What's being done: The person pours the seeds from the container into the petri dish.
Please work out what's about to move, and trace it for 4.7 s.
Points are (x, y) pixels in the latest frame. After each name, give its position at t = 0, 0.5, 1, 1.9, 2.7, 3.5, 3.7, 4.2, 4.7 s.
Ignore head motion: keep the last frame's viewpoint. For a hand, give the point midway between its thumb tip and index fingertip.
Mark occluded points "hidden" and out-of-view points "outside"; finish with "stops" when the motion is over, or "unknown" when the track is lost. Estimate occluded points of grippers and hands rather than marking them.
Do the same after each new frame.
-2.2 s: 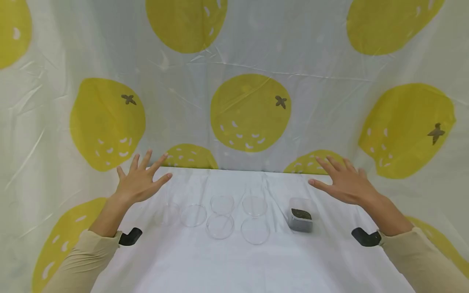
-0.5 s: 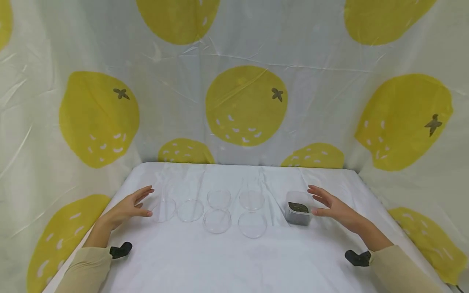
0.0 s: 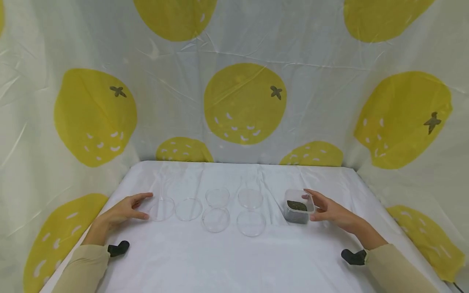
clear plastic seed container: (298, 207) (298, 207) (299, 206) (297, 197) (278, 180) (253, 177) (249, 176) (238, 173) (222, 175)
right hand: (314, 204) (309, 205) (310, 206) (308, 196) (287, 178) (262, 174) (258, 173) (247, 171) (230, 173)

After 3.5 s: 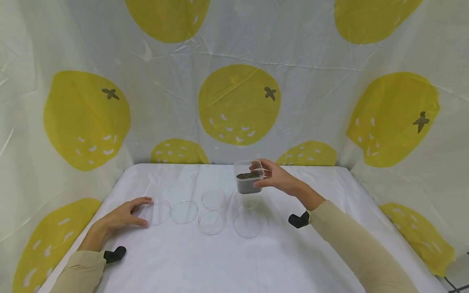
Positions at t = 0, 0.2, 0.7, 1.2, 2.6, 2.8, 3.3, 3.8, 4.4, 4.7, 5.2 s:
clear plastic seed container: (248, 177) (244, 177) (233, 174) (217, 177) (187, 182) (184, 182) (182, 182) (178, 184) (174, 187) stops
right hand: (258, 175) (254, 174) (242, 172) (226, 174) (191, 180) (189, 180) (185, 180) (180, 183) (178, 185) stops

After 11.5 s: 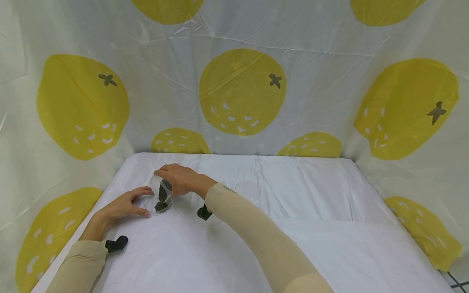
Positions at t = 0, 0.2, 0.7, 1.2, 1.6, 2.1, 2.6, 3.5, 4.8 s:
clear plastic seed container: (163, 189) (163, 187) (164, 183) (163, 179) (164, 176) (166, 171) (172, 166) (190, 161) (240, 162)
right hand: (166, 186) (167, 184) (169, 180) (169, 177) (172, 175) (174, 169) (182, 164) (199, 160) (249, 161)

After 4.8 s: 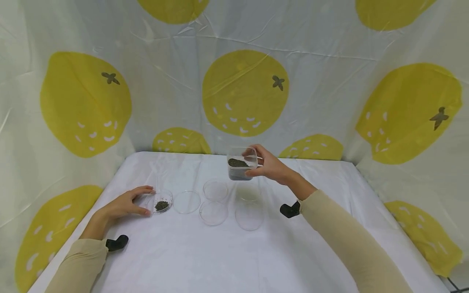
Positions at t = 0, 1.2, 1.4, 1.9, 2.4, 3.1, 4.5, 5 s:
clear plastic seed container: (242, 164) (293, 183) (295, 186) (297, 194) stops
right hand: (251, 162) (302, 182) (304, 187) (306, 193) (307, 191) (311, 186) (281, 159) (244, 159)

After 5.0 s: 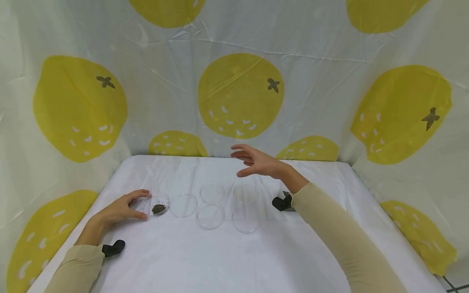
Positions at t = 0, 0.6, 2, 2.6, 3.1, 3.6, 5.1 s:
right hand: (240, 161) (215, 168) (185, 196) (186, 200) (190, 203) (191, 204) (188, 198)

